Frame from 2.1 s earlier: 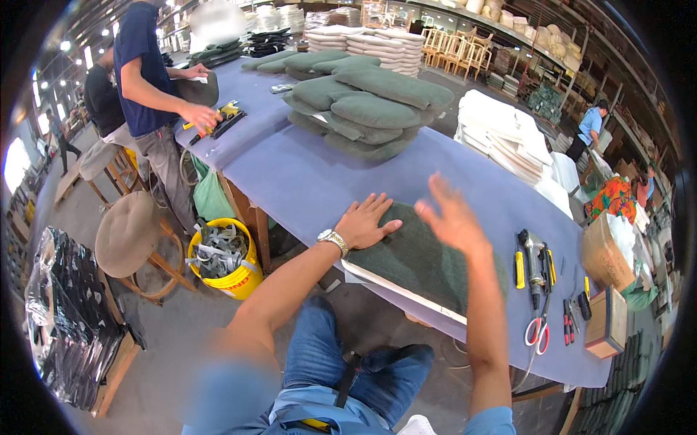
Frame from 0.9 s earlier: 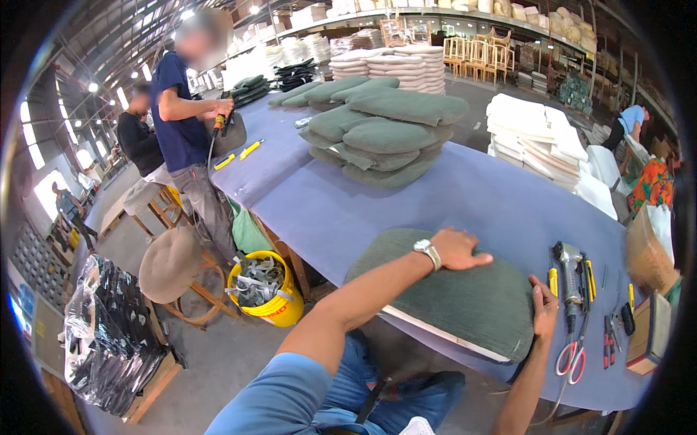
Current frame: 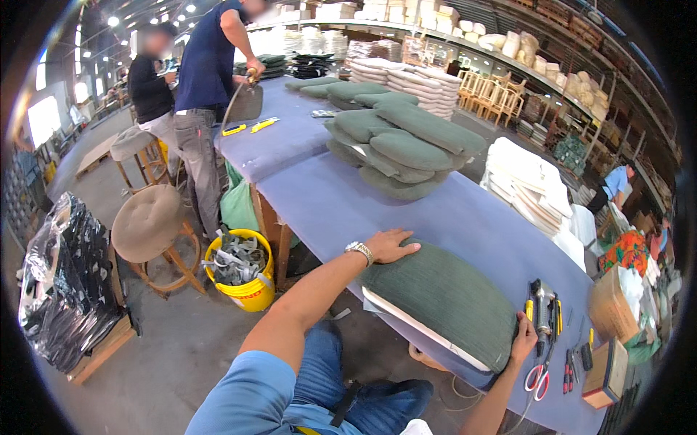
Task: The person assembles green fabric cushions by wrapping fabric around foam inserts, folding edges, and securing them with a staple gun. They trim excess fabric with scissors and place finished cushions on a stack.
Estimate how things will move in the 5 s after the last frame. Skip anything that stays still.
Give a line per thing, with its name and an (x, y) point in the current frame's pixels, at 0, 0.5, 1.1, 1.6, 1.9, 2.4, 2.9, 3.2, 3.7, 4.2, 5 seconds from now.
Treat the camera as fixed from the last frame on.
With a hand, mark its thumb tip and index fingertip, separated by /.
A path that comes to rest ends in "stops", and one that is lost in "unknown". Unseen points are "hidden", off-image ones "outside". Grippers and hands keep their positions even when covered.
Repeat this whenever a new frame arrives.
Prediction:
green fabric cushion: (441, 301) (443, 304) (443, 303) (440, 304) (440, 305) (444, 298) (448, 294) (458, 285) (453, 288) (431, 315) (420, 318)
left hand: (418, 247)/(410, 233) (419, 250)/(411, 234) (400, 242)/(400, 236) (398, 242)/(399, 238) (397, 244)/(397, 237) (355, 419)/(414, 400) outside outside/(224, 425) (335, 308)/(350, 294) (394, 261)/(395, 253) (394, 246)/(371, 260)
right hand: (525, 318)/(521, 314) (527, 321)/(523, 316) (527, 323)/(524, 317) (529, 325)/(525, 319) (528, 325)/(525, 318) (528, 321)/(524, 315) (530, 311)/(525, 305) (532, 304)/(531, 299) (532, 309)/(530, 304) (540, 353)/(536, 350) (487, 361)/(471, 370)

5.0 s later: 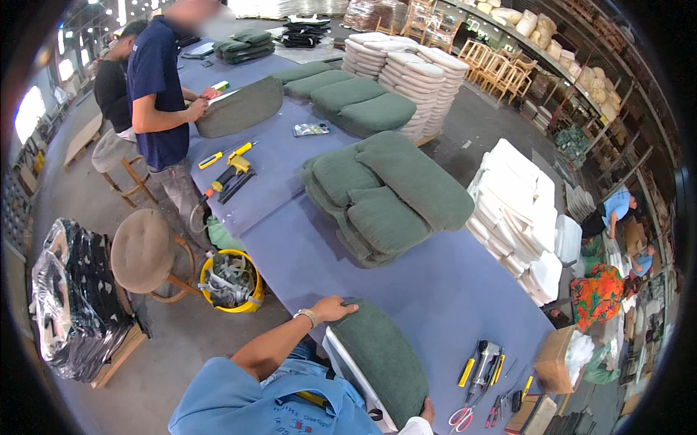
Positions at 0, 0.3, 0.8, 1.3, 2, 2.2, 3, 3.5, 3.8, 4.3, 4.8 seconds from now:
green fabric cushion: (378, 359) (383, 324) (350, 186) (371, 210) (368, 209) (365, 211) (369, 198) (369, 198) (369, 198) (375, 209) (371, 190)
left hand: (360, 308)/(342, 307) (351, 274)/(349, 263) (294, 120)/(309, 132) (367, 144)/(360, 148) (385, 149)/(379, 145) (347, 153)/(350, 153) (316, 52)/(297, 27) (363, 73)/(353, 36) (366, 62)/(338, 23) (349, 165)/(342, 153) (354, 142)/(349, 143)
right hand: (428, 394)/(416, 395) (463, 363)/(446, 355) (431, 289)/(437, 291) (456, 275)/(449, 284) (474, 228)/(473, 240) (466, 259)/(462, 266) (352, 57)/(357, 57) (386, 57)/(404, 52) (495, 128)/(506, 124) (427, 261)/(428, 269) (435, 238)/(442, 251)

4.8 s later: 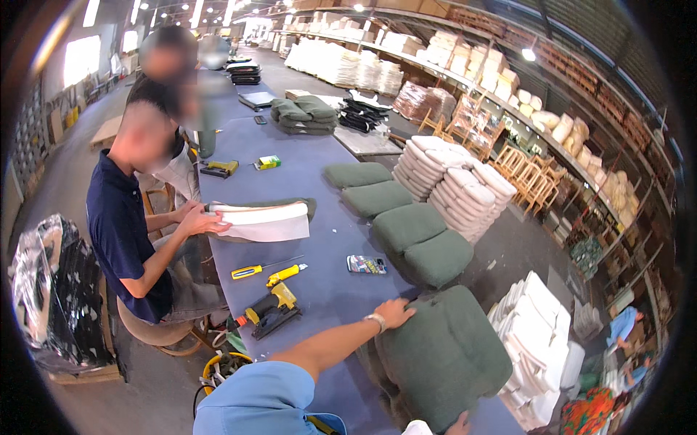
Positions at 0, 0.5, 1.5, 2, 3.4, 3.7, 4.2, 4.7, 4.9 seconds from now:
left hand: (417, 309)/(407, 301) (361, 376)/(358, 362) unknown
right hand: (468, 411)/(467, 416) (433, 419)/(438, 418) outside outside (179, 215)/(182, 213) (143, 327)/(146, 319) (106, 393)/(109, 394) unknown

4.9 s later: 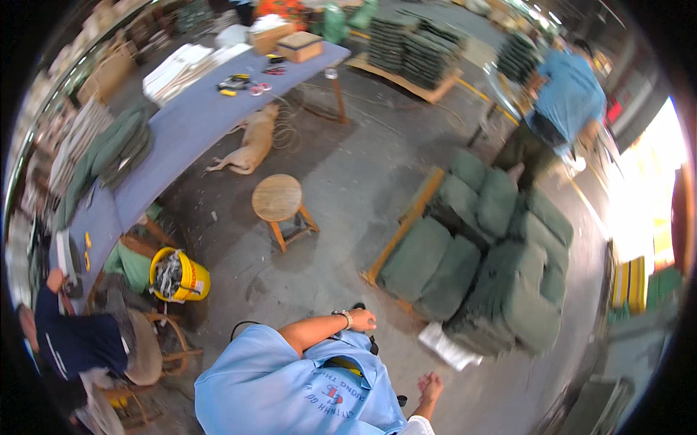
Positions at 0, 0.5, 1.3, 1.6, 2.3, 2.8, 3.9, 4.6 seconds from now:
green fabric cushion: (87, 163) (87, 163) (87, 163) (87, 163) (87, 163) (87, 163) (61, 149) (148, 125)
left hand: (375, 329)/(373, 323) (293, 265)/(290, 266) (267, 312)/(269, 314) (207, 277)/(211, 284) (134, 217)/(138, 220) (95, 180)/(89, 171) (54, 164)/(53, 167) (127, 97)/(133, 95)
right hand: (433, 373)/(430, 373) (412, 283)/(411, 279) (294, 214)/(296, 216) (245, 187)/(247, 189) (112, 129)/(113, 129) (120, 151)/(119, 146) (124, 115)/(127, 115) (179, 143)/(178, 157)

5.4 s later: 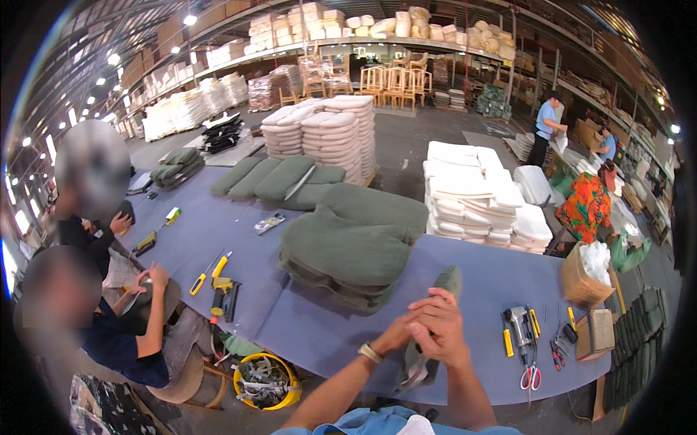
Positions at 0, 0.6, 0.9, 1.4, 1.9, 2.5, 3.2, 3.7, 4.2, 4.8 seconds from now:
green fabric cushion: (430, 326) (417, 328) (430, 333) (455, 338) (466, 315) (450, 323) (452, 328) (461, 329) (483, 324) (478, 315)
left hand: (426, 332)/(435, 317) (402, 382)/(397, 363) (412, 380)/(398, 359) (390, 371)/(394, 355) (486, 289)/(476, 261) (484, 357)/(477, 343) (419, 418)/(406, 431) (412, 413)/(402, 418) (482, 302)/(469, 289) (434, 365)/(411, 352)
right hand: (410, 325)/(412, 322) (418, 265)/(421, 285) (452, 260)/(451, 279) (519, 277)/(513, 289) (489, 318)/(482, 326) (465, 276)/(465, 270) (463, 281)/(468, 276) (472, 285)/(477, 281) (504, 272)/(499, 272) (522, 255)/(515, 261)

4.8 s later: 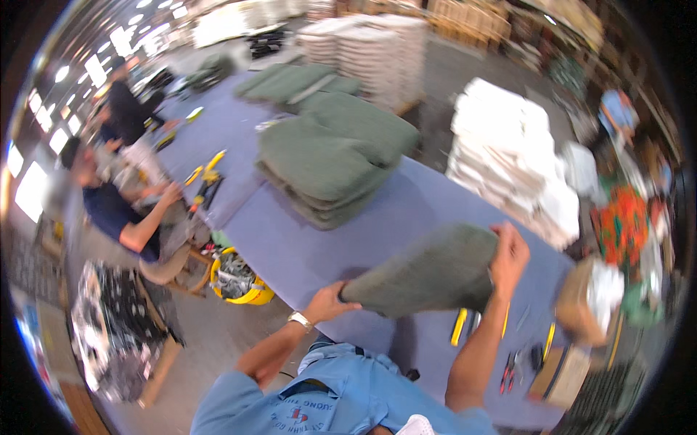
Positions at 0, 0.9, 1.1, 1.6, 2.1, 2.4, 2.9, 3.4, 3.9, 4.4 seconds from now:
green fabric cushion: (425, 274) (344, 260) (321, 254) (346, 265) (347, 263) (350, 272) (324, 322) (356, 324) (393, 308) (407, 303)
left hand: (360, 307)/(348, 282) (319, 198)/(317, 214) (290, 190)/(297, 208) (350, 183)/(359, 200) (375, 172)/(392, 183) (335, 193)/(352, 210) (293, 274)/(306, 267) (360, 324)/(376, 319) (401, 321)/(413, 317) (418, 292)/(430, 274)
right hand: (505, 226)/(496, 231) (374, 263)/(391, 228) (338, 273)/(351, 249) (368, 271)/(363, 281) (371, 288)/(362, 308) (421, 311)/(403, 317) (378, 346)/(385, 334) (432, 327)/(442, 306) (396, 302)/(410, 293) (417, 298)/(439, 293)

